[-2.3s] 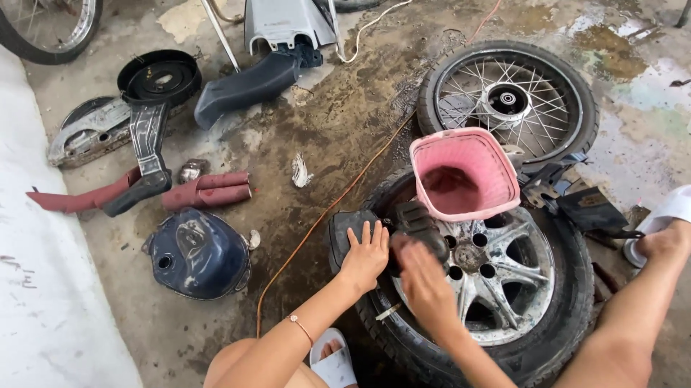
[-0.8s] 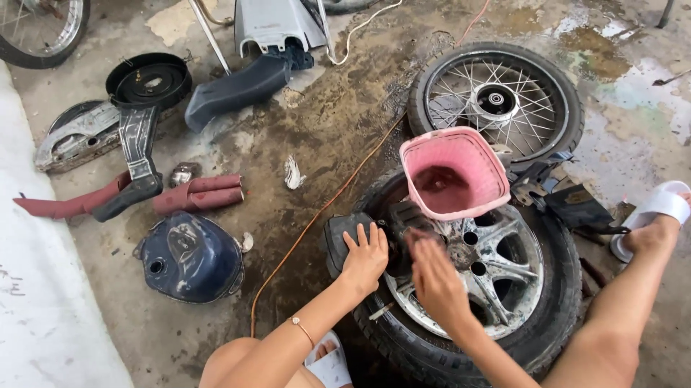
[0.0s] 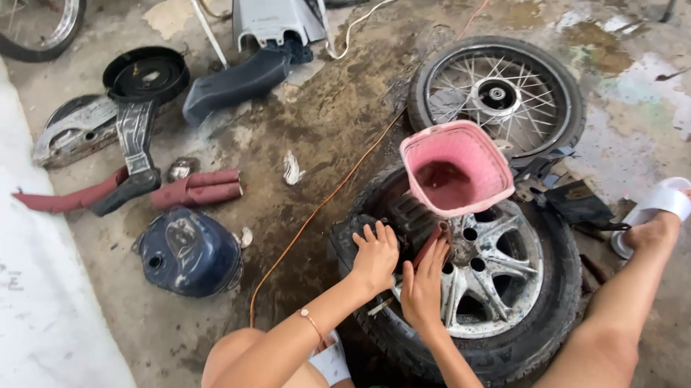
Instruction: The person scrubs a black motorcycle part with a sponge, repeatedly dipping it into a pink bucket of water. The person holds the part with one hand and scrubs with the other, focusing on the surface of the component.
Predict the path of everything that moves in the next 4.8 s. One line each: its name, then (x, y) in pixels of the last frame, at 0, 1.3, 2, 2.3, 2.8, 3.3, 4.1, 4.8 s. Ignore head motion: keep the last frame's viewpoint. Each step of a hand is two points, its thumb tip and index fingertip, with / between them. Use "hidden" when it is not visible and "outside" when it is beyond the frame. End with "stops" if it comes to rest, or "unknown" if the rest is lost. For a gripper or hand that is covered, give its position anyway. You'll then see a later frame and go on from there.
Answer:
black plastic motorcycle part: (395, 235) (388, 238) (389, 233) (387, 234) (387, 236) (389, 273) stops
reddish scrubbing pad: (430, 244) (409, 234) (416, 225) (407, 222) (411, 219) (406, 246) (394, 251) (397, 246)
left hand: (389, 271)/(390, 226) (372, 278)/(381, 233) (376, 277)/(384, 230) (372, 275)/(380, 231) (370, 278)/(381, 233) (368, 309)/(385, 261) (369, 314)/(384, 262) (366, 316)/(384, 262)
right hand: (408, 262)/(438, 236) (418, 260)/(409, 244) (421, 244)/(415, 231) (409, 235)/(410, 230) (414, 233)/(412, 229) (406, 261)/(406, 265) (396, 265)/(391, 256) (396, 260)/(390, 252)

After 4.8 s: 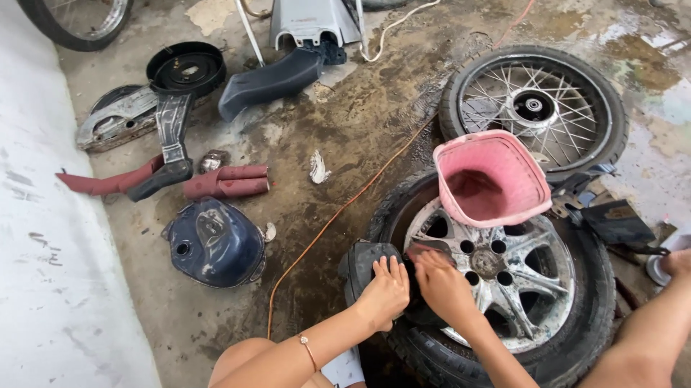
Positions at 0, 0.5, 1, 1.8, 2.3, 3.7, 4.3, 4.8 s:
reddish scrubbing pad: (422, 252) (416, 252) (417, 253) (419, 255) (419, 257) (436, 259) (417, 257) (424, 255)
right hand: (420, 266)/(414, 258) (416, 267)/(412, 256) (418, 270)/(414, 254) (426, 271)/(410, 257) (429, 271)/(410, 259) (447, 271)/(430, 259) (428, 268)/(410, 258) (434, 266)/(416, 256)

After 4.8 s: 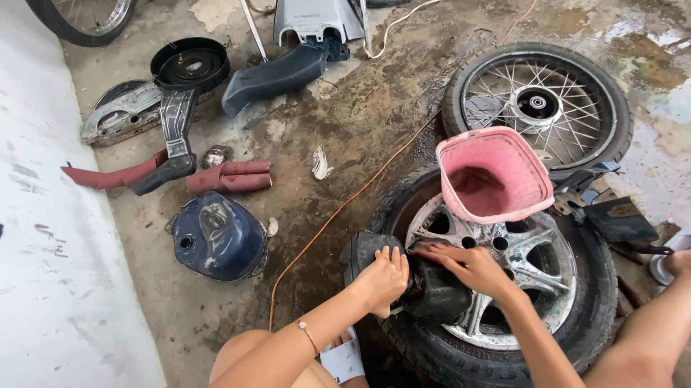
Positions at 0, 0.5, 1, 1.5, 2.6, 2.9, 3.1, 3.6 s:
right hand: (436, 259)/(418, 249) (437, 260)/(421, 252) (440, 259)/(420, 249) (443, 266)/(424, 250) (426, 262)/(410, 251) (445, 265)/(435, 256) (427, 263)/(419, 260) (431, 266)/(419, 256)

